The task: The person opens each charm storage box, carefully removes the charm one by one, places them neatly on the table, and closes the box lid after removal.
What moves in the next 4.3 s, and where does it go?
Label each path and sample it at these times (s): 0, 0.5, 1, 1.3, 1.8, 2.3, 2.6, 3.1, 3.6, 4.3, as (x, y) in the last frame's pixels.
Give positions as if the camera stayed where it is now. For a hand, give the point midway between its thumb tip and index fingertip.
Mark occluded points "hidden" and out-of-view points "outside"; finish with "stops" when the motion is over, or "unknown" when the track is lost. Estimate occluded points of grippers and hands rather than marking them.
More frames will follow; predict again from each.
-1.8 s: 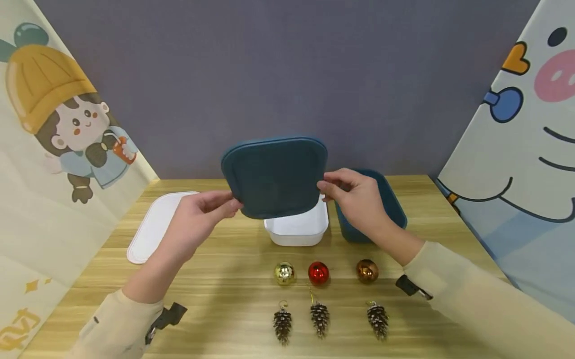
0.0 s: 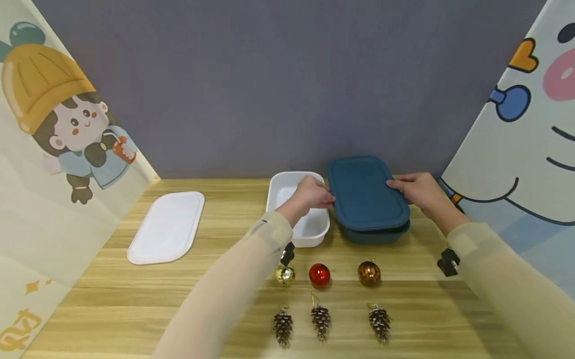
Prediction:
left hand: (338, 196) (342, 203) (341, 204) (339, 206) (341, 209) (342, 209) (343, 210) (344, 209) (329, 184) (226, 159)
right hand: (394, 178) (399, 186) (398, 187) (399, 190) (399, 191) (399, 190) (399, 191) (398, 190) (394, 168) (302, 160)

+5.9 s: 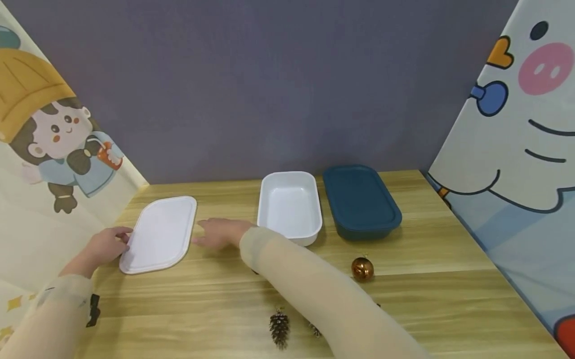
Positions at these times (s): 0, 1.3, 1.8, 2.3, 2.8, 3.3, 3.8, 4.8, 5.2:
white box lid: (160, 234) (176, 244) (173, 237) (171, 227) (174, 207) (192, 180) (225, 168) (264, 148) (275, 172)
left hand: (125, 240) (147, 245) (139, 241) (139, 229) (147, 207) (172, 179) (197, 168) (231, 164) (245, 172)
right hand: (193, 232) (216, 251) (213, 243) (211, 222) (214, 195) (241, 170) (270, 163) (306, 154) (309, 162)

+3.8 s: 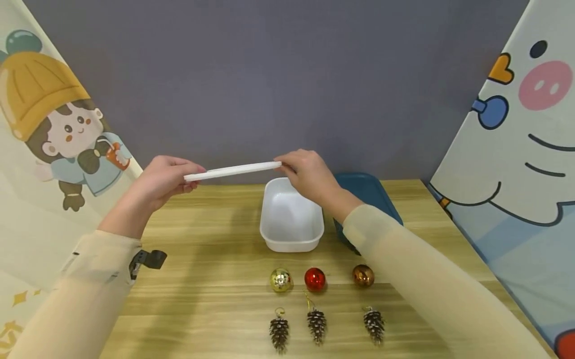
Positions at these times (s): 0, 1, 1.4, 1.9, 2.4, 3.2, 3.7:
white box lid: (234, 171) (272, 153) (281, 176) (287, 194) (289, 203) (292, 207) (292, 209)
left hand: (205, 170) (238, 167) (251, 176) (261, 192) (265, 204) (267, 210) (267, 210)
right hand: (276, 167) (311, 160) (314, 168) (314, 191) (318, 202) (322, 205) (322, 205)

